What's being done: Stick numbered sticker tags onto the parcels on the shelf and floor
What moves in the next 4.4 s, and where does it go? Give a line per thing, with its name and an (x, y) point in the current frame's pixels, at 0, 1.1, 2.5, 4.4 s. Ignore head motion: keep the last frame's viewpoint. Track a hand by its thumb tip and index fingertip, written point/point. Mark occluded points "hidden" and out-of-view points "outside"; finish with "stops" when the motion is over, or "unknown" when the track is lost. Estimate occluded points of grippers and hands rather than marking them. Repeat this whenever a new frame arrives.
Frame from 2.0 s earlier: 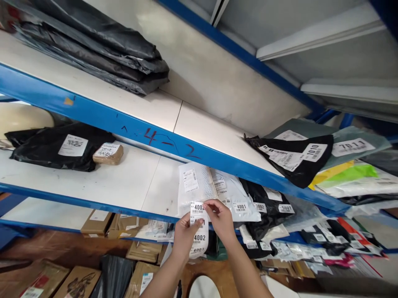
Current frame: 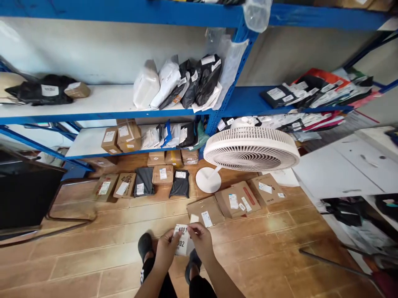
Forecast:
strip of numbered stickers: (181, 241) (164, 217) (162, 205) (148, 214)
white sticker 4001: (182, 229) (174, 199) hidden hidden
white sticker 4002: hidden hidden (163, 198) (175, 181)
left hand: (183, 230)/(181, 237) (167, 210)/(165, 211) (162, 197)/(162, 201) (146, 214)/(144, 218)
right hand: (187, 226)/(186, 228) (174, 199)/(176, 201) (164, 197)/(165, 198) (173, 181)/(175, 180)

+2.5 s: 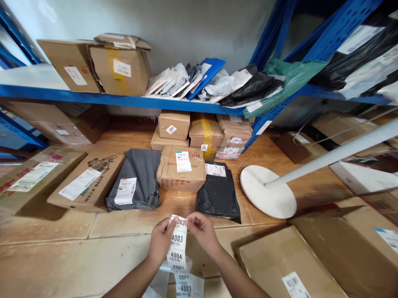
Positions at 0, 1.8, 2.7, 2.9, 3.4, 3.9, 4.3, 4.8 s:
strip of numbered stickers: (177, 248) (122, 293) (111, 286) (114, 289) (135, 272) (113, 292) (105, 295) (65, 288)
white sticker 4002: (179, 222) (207, 180) hidden hidden hidden hidden hidden hidden
white sticker 4003: hidden hidden (113, 246) (116, 244) (148, 213) (141, 209) (146, 207) (138, 211)
left hand: (179, 219)/(176, 231) (113, 291)/outside (107, 245)/(119, 245) (109, 243)/(117, 248) (126, 263)/(132, 250) (113, 279)/(117, 282) (106, 278)/(108, 281) (61, 260)/(77, 252)
right hand: (185, 220)/(187, 222) (205, 178)/(206, 178) (113, 244)/(121, 239) (118, 241)/(123, 238) (152, 208)/(152, 210) (142, 210)/(145, 214) (149, 203)/(149, 209) (114, 223)/(121, 219)

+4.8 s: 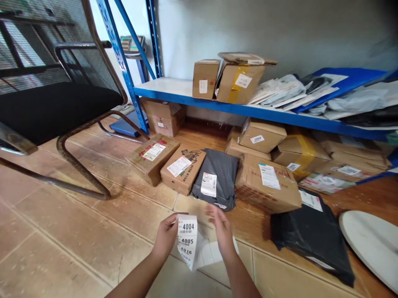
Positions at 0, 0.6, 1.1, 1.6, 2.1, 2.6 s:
strip of numbered stickers: (188, 242) (191, 242) (181, 237) (177, 232) (164, 243) (161, 242)
white sticker 4004: hidden (187, 220) (181, 215) (180, 208) (180, 190) (180, 189)
left hand: (185, 219)/(188, 218) (186, 218)/(183, 225) (184, 214)/(180, 221) (182, 218)/(177, 221) (166, 222)/(160, 233) (164, 221)/(160, 233)
right hand: (214, 208)/(209, 206) (190, 215)/(194, 223) (187, 211)/(187, 213) (186, 205)/(186, 205) (183, 188)/(183, 191) (178, 188)/(179, 191)

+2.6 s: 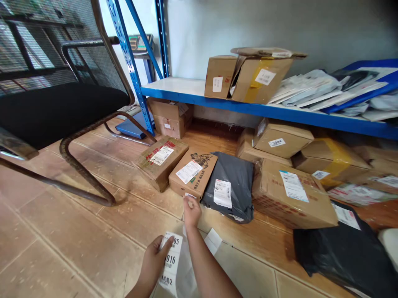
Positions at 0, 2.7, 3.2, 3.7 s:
strip of numbered stickers: (171, 262) hidden hidden (195, 236)
left hand: (174, 236)/(169, 249) (146, 183)/(148, 181) (150, 181)/(139, 176) (168, 193)/(172, 199)

